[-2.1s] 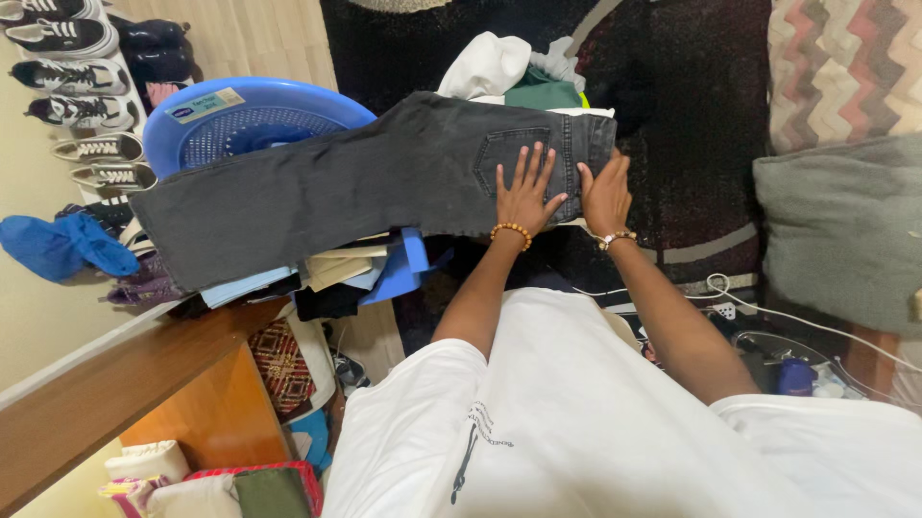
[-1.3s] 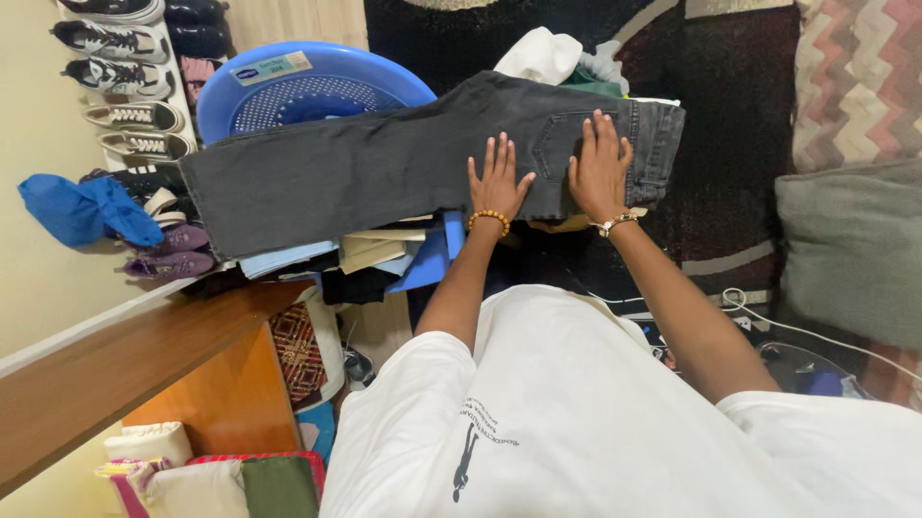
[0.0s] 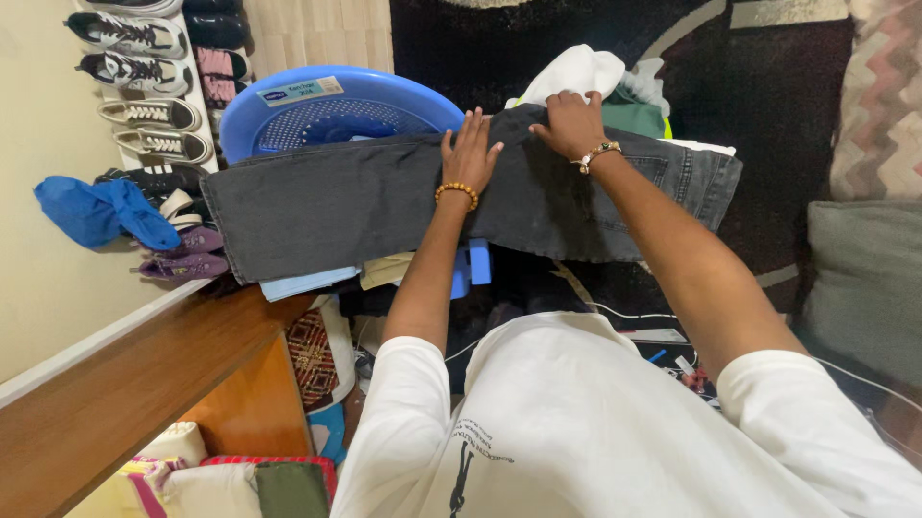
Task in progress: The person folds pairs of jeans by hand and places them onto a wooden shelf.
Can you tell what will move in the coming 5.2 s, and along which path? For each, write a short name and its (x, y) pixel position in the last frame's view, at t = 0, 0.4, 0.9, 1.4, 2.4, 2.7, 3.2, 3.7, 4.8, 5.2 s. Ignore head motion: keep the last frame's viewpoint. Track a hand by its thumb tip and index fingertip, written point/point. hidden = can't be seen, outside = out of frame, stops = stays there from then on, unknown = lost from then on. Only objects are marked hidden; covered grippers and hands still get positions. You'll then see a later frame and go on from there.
left hand: (501, 144)/(485, 117) (502, 136)/(498, 92) (495, 139)/(501, 119) (505, 148)/(511, 142) (502, 131)/(509, 103) (495, 135)/(503, 115) (498, 131)/(505, 130) (501, 139)/(504, 140) (524, 151)/(516, 132) (528, 150)/(514, 132)
right hand: (534, 130)/(551, 108) (543, 127)/(533, 108) (544, 133)/(539, 119) (519, 126)/(529, 117) (522, 116)/(531, 106) (527, 138)/(532, 101) (545, 147)/(533, 139) (561, 149)/(540, 145) (657, 179)/(687, 153) (667, 172)/(689, 152)

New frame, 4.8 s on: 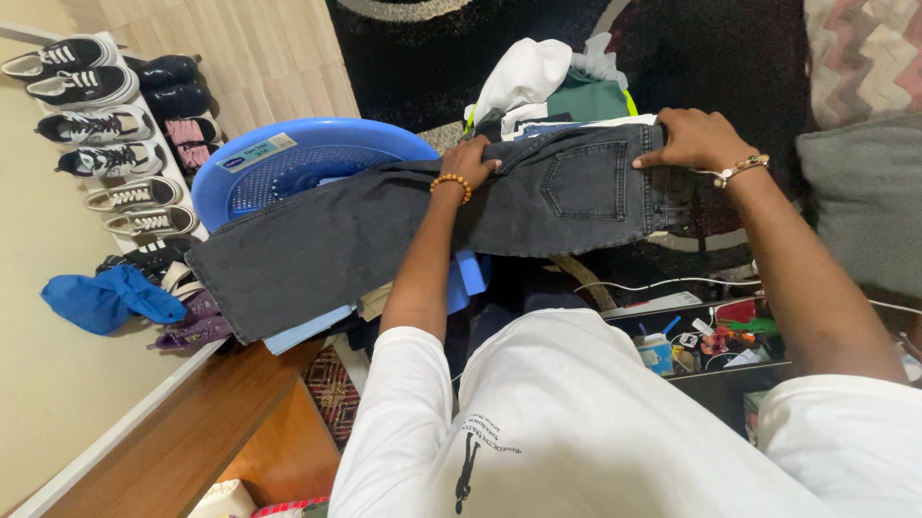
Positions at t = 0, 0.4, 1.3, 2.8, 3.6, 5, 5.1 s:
dark grey jeans: (439, 210) (441, 212) (392, 235) (374, 234) (374, 238) (381, 229) (378, 230)
left hand: (499, 164)/(487, 147) (503, 162)/(485, 148) (498, 160)/(493, 147) (501, 165)/(497, 159) (472, 176)/(430, 167) (366, 244)/(342, 243) (339, 247)/(312, 246)
right hand: (635, 169)/(661, 135) (644, 160)/(663, 133) (491, 226)/(486, 190) (490, 201)/(524, 169) (504, 195)/(504, 178) (504, 194)/(500, 179) (500, 193)/(496, 183)

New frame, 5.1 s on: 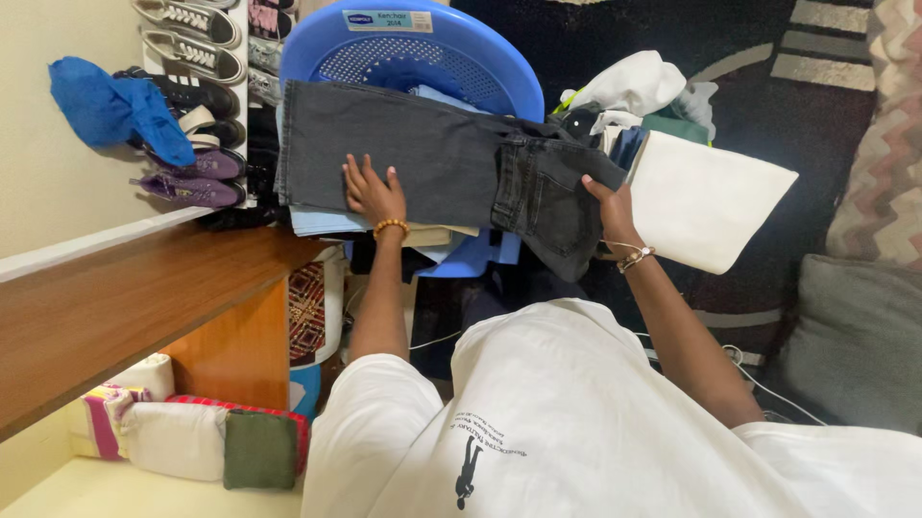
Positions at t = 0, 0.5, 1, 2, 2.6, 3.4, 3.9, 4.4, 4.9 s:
dark grey jeans: (447, 167) (444, 167) (442, 169) (412, 166) (427, 171) (428, 164) stops
left hand: (392, 170)/(367, 157) (316, 146)/(273, 132) (308, 134)/(295, 135) (263, 160)/(215, 135) (483, 165)/(470, 152) (485, 190)/(488, 179) (499, 163)/(499, 165) (511, 151)/(502, 156) (510, 154)/(496, 163)
right hand: (586, 179)/(582, 169) (574, 177)/(572, 166) (573, 175)/(573, 162) (574, 148)/(572, 144) (572, 166)/(605, 142) (554, 178)/(562, 138) (560, 152)/(589, 165) (566, 143)/(587, 149) (562, 137)/(590, 153)

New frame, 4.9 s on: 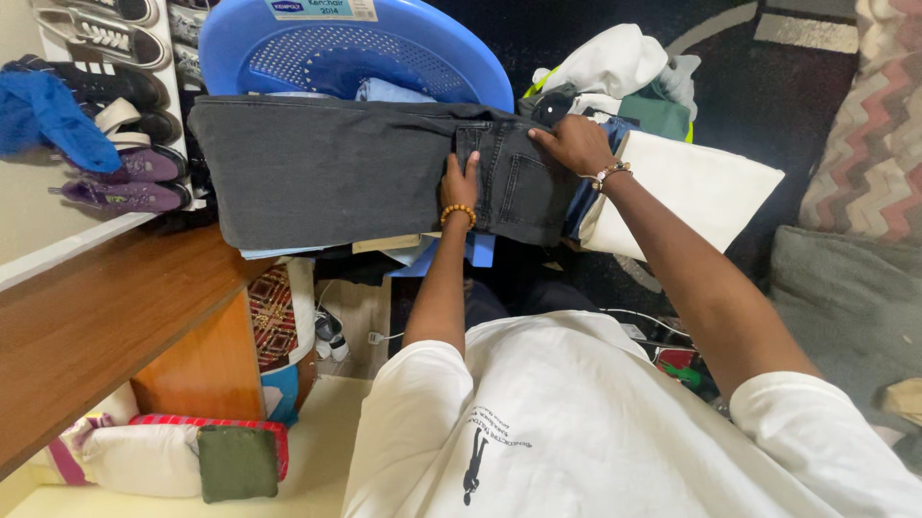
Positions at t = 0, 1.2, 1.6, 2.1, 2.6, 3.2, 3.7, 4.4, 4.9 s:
left hand: (476, 153)/(461, 161) (505, 170)/(509, 159) (495, 166)/(500, 166) (485, 172)/(496, 170) (464, 159)/(482, 149) (429, 174)/(439, 175) (450, 185)/(456, 181) (464, 148)/(448, 122) (457, 132)/(445, 125)
right hand: (531, 136)/(562, 151) (532, 146)/(545, 137) (518, 127)/(528, 127) (521, 110)/(522, 114) (441, 180)/(459, 141) (436, 171)/(450, 141) (441, 205)/(468, 177) (427, 204)/(456, 176) (427, 205)/(458, 182)

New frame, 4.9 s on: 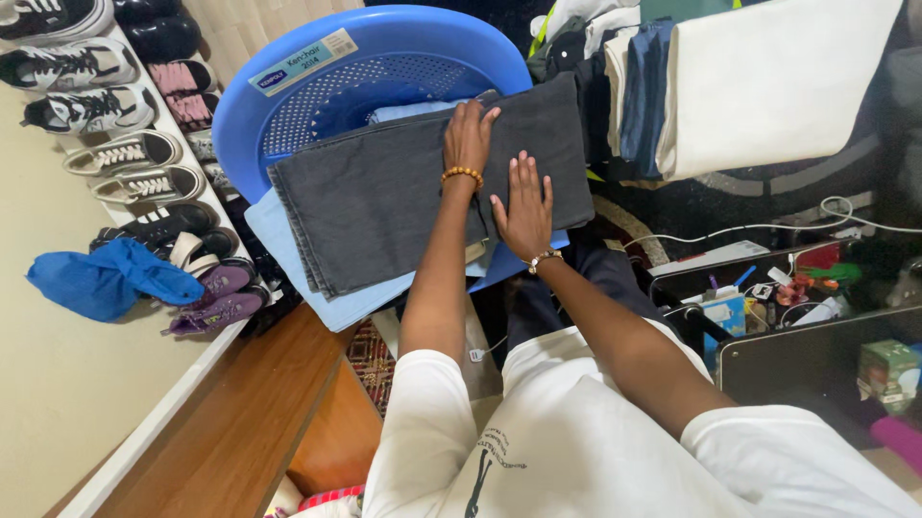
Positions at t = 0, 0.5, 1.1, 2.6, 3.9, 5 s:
left hand: (495, 109)/(480, 109) (495, 116)/(480, 100) (486, 113)/(465, 93) (503, 125)/(466, 96) (503, 125)/(470, 95) (512, 131)/(479, 100)
right hand: (494, 196)/(516, 160) (554, 195)/(591, 175) (563, 185)/(567, 170) (519, 116)/(552, 56) (535, 114)/(573, 79) (565, 191)/(593, 156)

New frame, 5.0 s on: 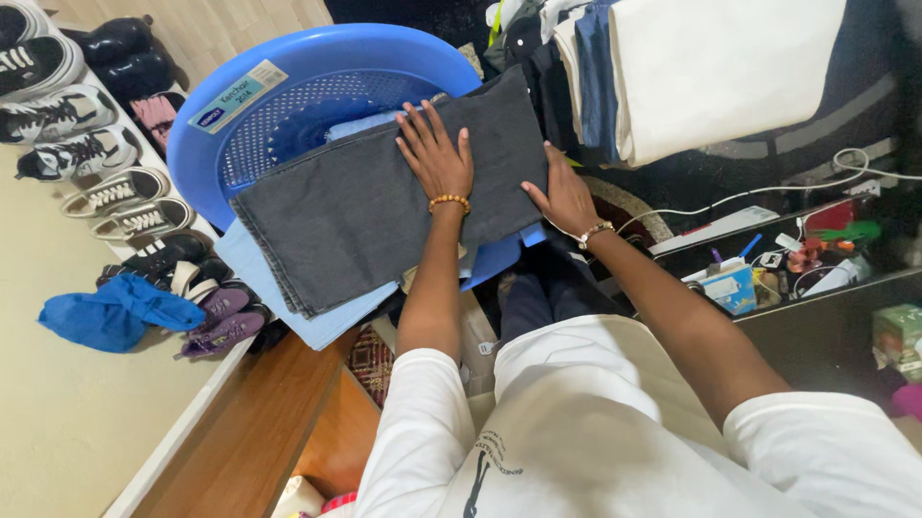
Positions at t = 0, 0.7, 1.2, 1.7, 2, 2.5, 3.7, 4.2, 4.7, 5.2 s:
dark grey jeans: (396, 193) (406, 196) (406, 196) (406, 196) (406, 196) (406, 196) (401, 192) (411, 184) (415, 179) (433, 164)
left hand: (464, 130)/(424, 103) (511, 244)/(505, 183) (491, 216)/(507, 186) (499, 236)/(504, 186) (501, 243)/(480, 200) (412, 243)/(388, 215) (303, 231)/(292, 226) (303, 218)/(303, 197) (296, 164)/(300, 146) (321, 153)/(321, 146)
right hand: (526, 184)/(553, 145) (541, 223)/(522, 168) (548, 200)/(526, 173) (533, 235)/(525, 193) (511, 250)/(509, 204) (461, 261)/(456, 218) (333, 300)/(331, 252) (362, 269)/(361, 242) (370, 263)/(374, 266) (398, 262)/(391, 237)

